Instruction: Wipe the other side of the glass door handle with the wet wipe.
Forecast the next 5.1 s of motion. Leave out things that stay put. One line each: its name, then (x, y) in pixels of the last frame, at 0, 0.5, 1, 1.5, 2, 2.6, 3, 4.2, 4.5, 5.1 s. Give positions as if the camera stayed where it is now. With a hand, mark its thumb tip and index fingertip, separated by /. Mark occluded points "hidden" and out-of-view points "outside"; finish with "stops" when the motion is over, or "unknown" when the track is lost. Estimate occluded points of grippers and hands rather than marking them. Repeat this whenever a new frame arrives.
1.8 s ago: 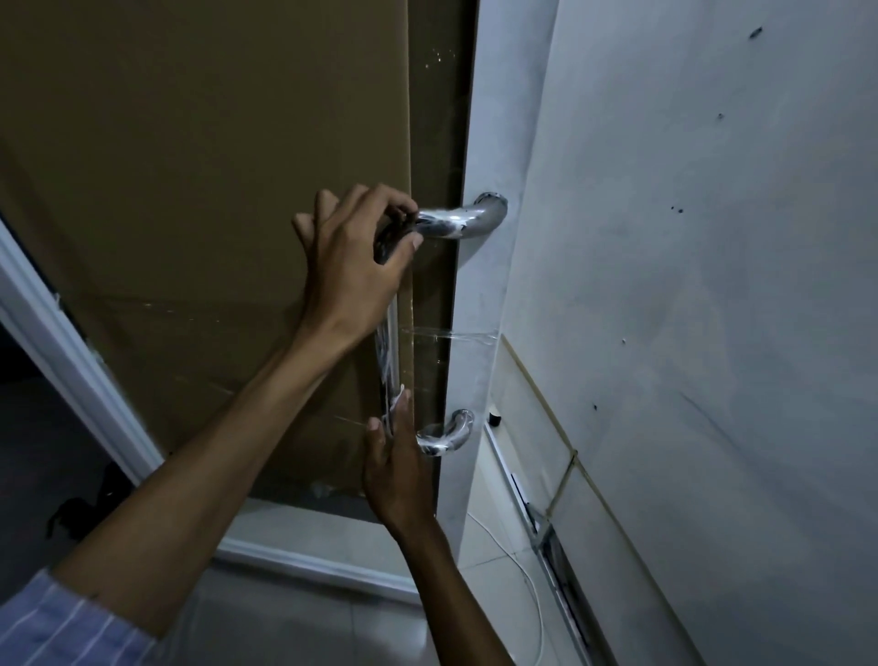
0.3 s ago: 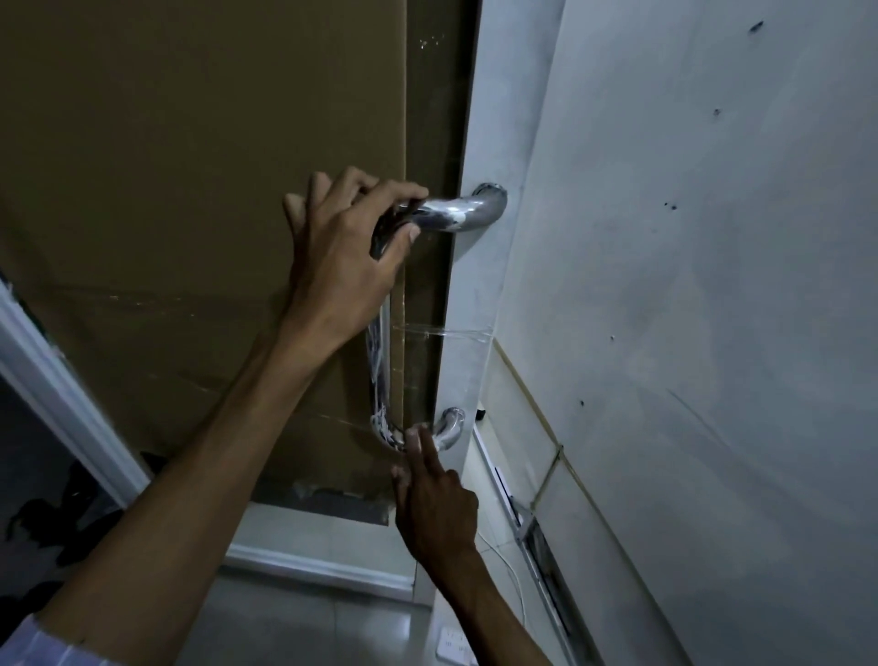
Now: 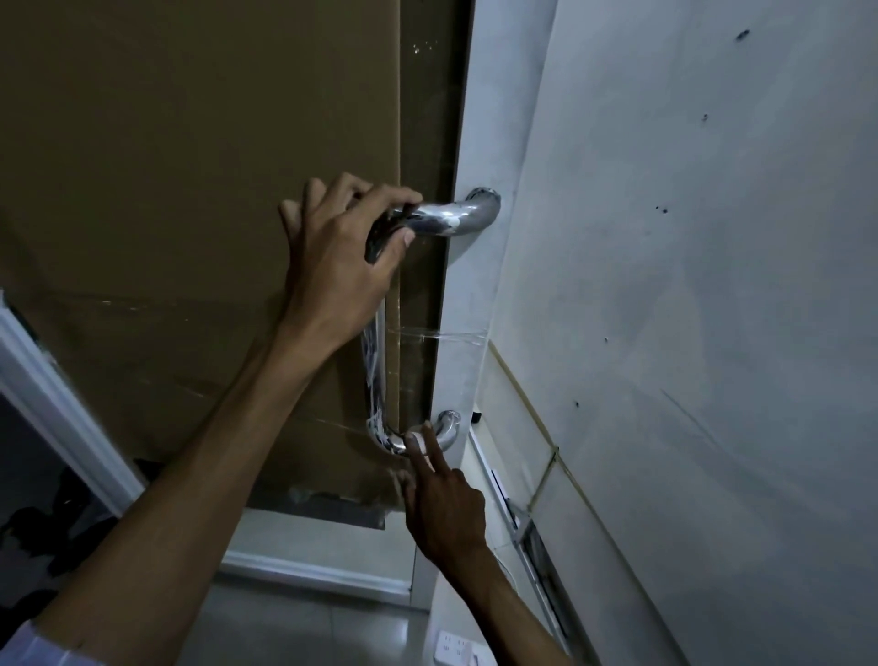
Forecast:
small folded white wet wipe: (420, 444) (428, 435) (435, 426) (442, 418) (445, 417) (455, 417) (507, 311) (478, 182) (483, 186) (449, 184)
left hand: (406, 228)/(416, 194) (408, 228)/(416, 193) (407, 226)/(417, 192) (407, 225)/(416, 193) (406, 226)/(416, 192) (407, 227)/(416, 191) (410, 225)/(417, 190) (409, 214)/(384, 166) (412, 214)/(388, 171) (381, 209)/(375, 197)
right hand: (401, 473)/(410, 433) (426, 467)/(422, 426) (451, 452)/(434, 421) (461, 447)/(445, 410) (459, 443)/(447, 410) (460, 451)/(449, 417) (521, 333)/(518, 296) (504, 199)/(485, 164) (498, 227)/(497, 174) (462, 233)/(455, 176)

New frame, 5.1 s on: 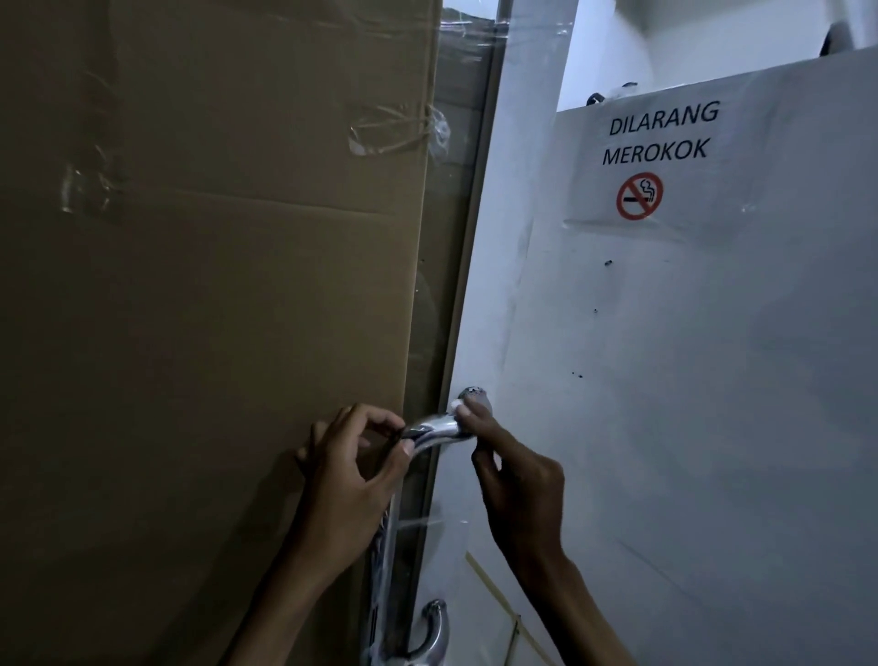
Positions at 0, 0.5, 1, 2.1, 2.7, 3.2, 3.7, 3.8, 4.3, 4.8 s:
small folded white wet wipe: (457, 408) (440, 414) (466, 403) (410, 435) (396, 461) (386, 503) (376, 529) (375, 544) (373, 554) (373, 577)
left hand: (409, 445)/(400, 431) (403, 446)/(396, 429) (405, 451)/(398, 435) (365, 462)/(381, 447) (340, 482)/(378, 456) (332, 490)/(372, 461) (329, 494)/(367, 463) (329, 497)/(366, 465) (332, 512)/(364, 469) (338, 524)/(367, 475)
right hand: (472, 449)/(466, 405) (456, 450)/(445, 406) (495, 416)/(470, 397) (429, 472)/(417, 429) (434, 477)/(386, 470) (421, 509)/(377, 507) (409, 524)/(374, 531) (409, 534)/(372, 547) (402, 555)/(372, 563) (398, 576)/(371, 585)

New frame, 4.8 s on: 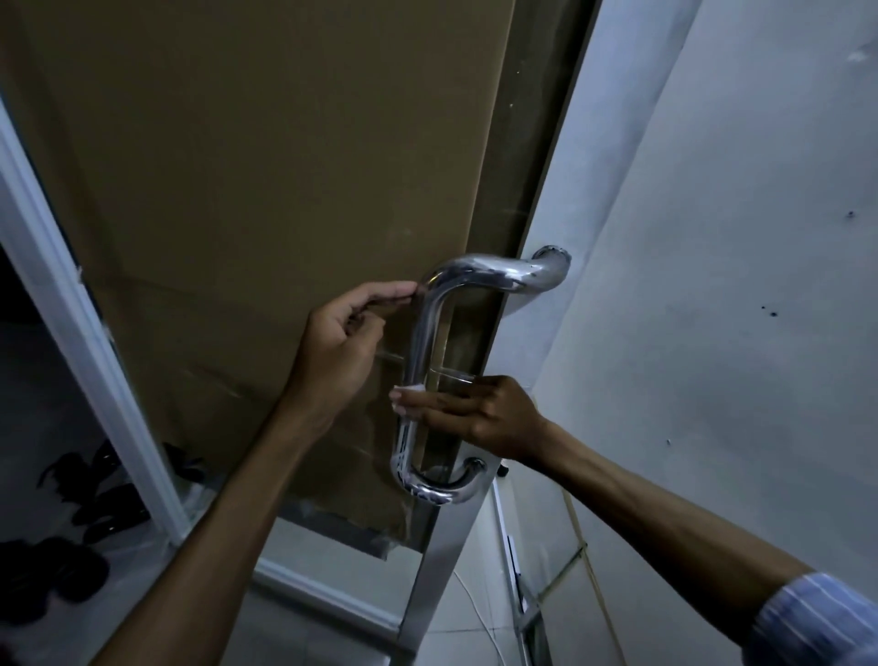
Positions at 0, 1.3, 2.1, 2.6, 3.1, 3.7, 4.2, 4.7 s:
small folded white wet wipe: (407, 393) (409, 408) (494, 245) (540, 249) (535, 238) (506, 243) (463, 241) (533, 237)
left hand: (376, 325)/(412, 291) (382, 352)/(403, 362) (405, 288)/(422, 284) (441, 275)/(442, 259) (442, 272)/(441, 255) (437, 279)/(441, 252) (426, 288)/(435, 258) (439, 270)/(443, 247)
right hand: (433, 405)/(402, 396) (434, 418)/(400, 408) (515, 276)/(509, 236) (569, 276)/(551, 236) (557, 254)/(536, 227) (535, 273)/(521, 232) (490, 278)/(475, 234) (551, 255)/(540, 225)

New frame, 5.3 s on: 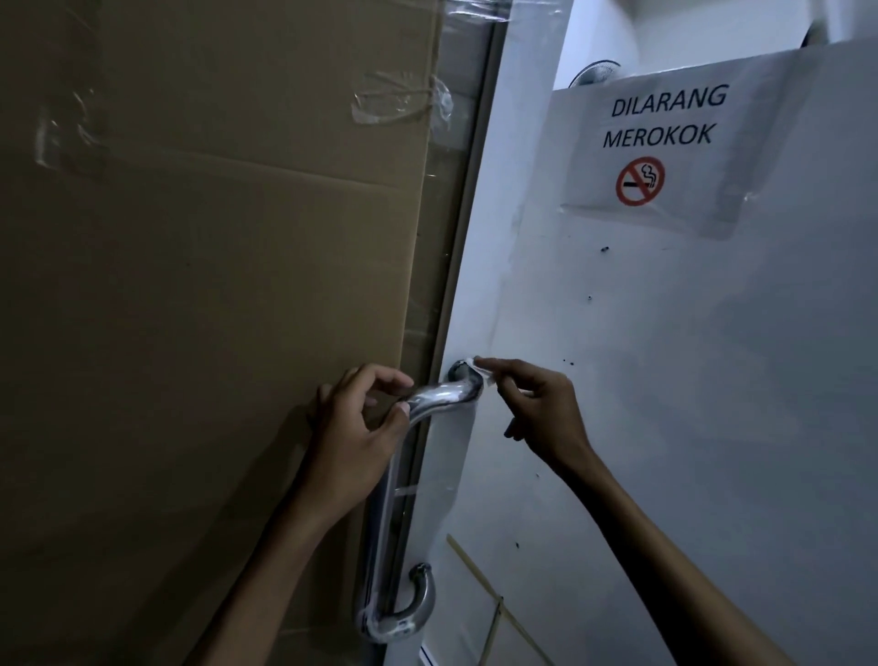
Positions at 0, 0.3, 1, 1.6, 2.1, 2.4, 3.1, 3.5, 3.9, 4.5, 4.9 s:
small folded white wet wipe: (477, 368) (463, 362) hidden hidden (443, 382) (439, 382) (442, 383) (382, 416) (369, 439) (361, 467) (357, 486)
left hand: (405, 405)/(411, 387) (454, 367)/(458, 343) (443, 364)/(433, 366) (464, 375)/(462, 390) (430, 361)/(445, 388) (422, 359)/(439, 383) (431, 377)/(446, 378) (367, 404)/(394, 405) (347, 425)/(378, 441) (350, 438)/(369, 478) (338, 451)/(367, 484)
right hand: (507, 376)/(481, 360) (487, 359)/(474, 354) (531, 372)/(504, 374) (519, 376)/(498, 371) (491, 371)/(483, 351) (503, 346)/(483, 351) (494, 342)/(476, 353) (491, 347)/(473, 356) (494, 346)/(483, 369) (487, 345)/(474, 361) (494, 341)/(477, 363)

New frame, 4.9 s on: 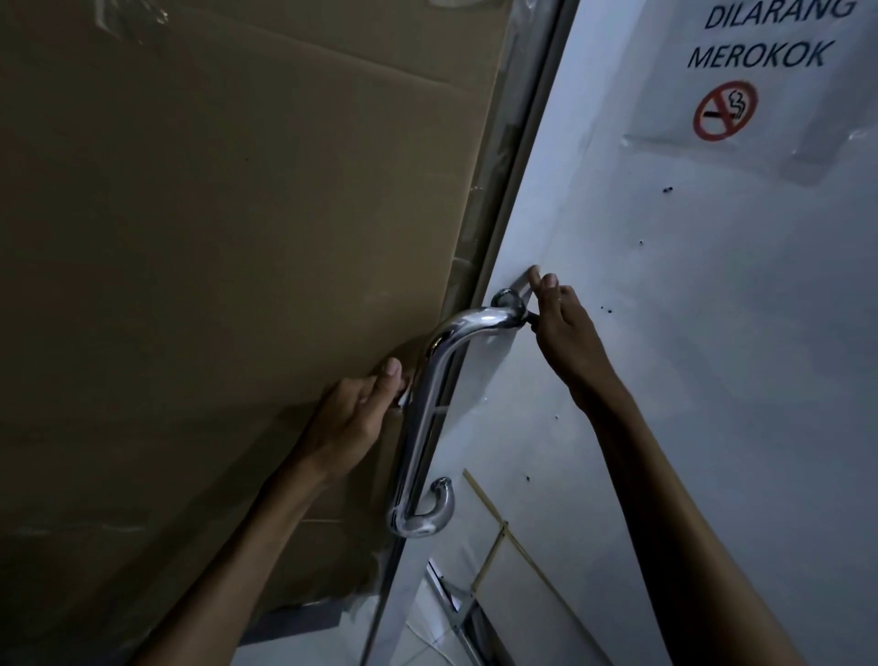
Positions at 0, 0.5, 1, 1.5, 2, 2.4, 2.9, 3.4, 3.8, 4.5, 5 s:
small folded white wet wipe: (402, 397) (398, 430) (397, 437) (396, 473) (407, 478) (402, 498) (397, 505) (396, 516) (396, 515) (409, 516) (425, 511)
left hand: (389, 361)/(409, 397) (385, 397)/(402, 439) (371, 418)/(403, 431) (381, 455)/(391, 466) (367, 463)/(393, 474) (358, 487)/(382, 492) (348, 510)/(381, 503) (346, 508)/(378, 506) (371, 517)/(375, 515) (396, 494)/(393, 491) (398, 491)/(389, 493)
right hand: (548, 269)/(523, 293) (544, 278)/(526, 308) (537, 289)/(509, 304) (535, 299)/(511, 289) (543, 304)/(515, 289) (544, 306)/(518, 290) (539, 310)/(518, 288) (453, 480)/(438, 487) (400, 521)/(397, 529) (418, 509)/(416, 499) (443, 488)/(437, 483)

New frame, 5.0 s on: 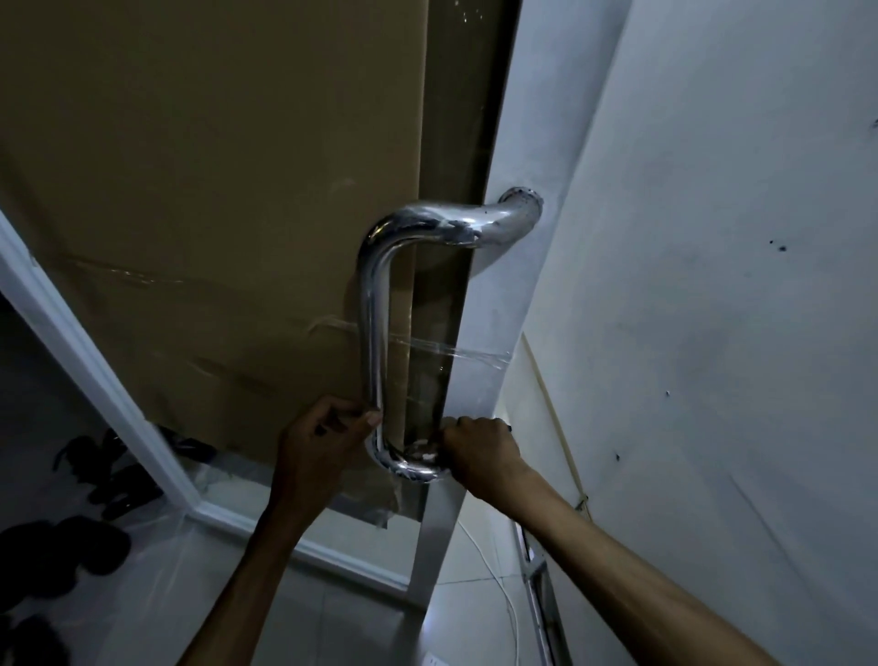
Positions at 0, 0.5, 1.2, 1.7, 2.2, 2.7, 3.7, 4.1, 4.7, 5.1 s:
small folded white wet wipe: (423, 452) (442, 455) (443, 448) (429, 466) (416, 471) (406, 471) (410, 479) (410, 482) (394, 473) (389, 480)
left hand: (375, 417)/(365, 416) (374, 421)/(364, 427) (379, 417)/(363, 425) (377, 426)/(359, 432) (377, 420)/(360, 427) (378, 421)/(361, 425) (379, 419)/(362, 423) (380, 419)/(363, 424) (331, 374)/(358, 415) (329, 375)/(356, 419)
right hand: (448, 436)/(449, 428) (455, 452)/(445, 443) (459, 468)/(447, 441) (443, 501)/(434, 453) (423, 518)/(416, 468) (406, 503)/(415, 459) (407, 483)/(381, 490) (407, 489)/(380, 492) (383, 478)/(396, 465) (387, 480)/(367, 465)

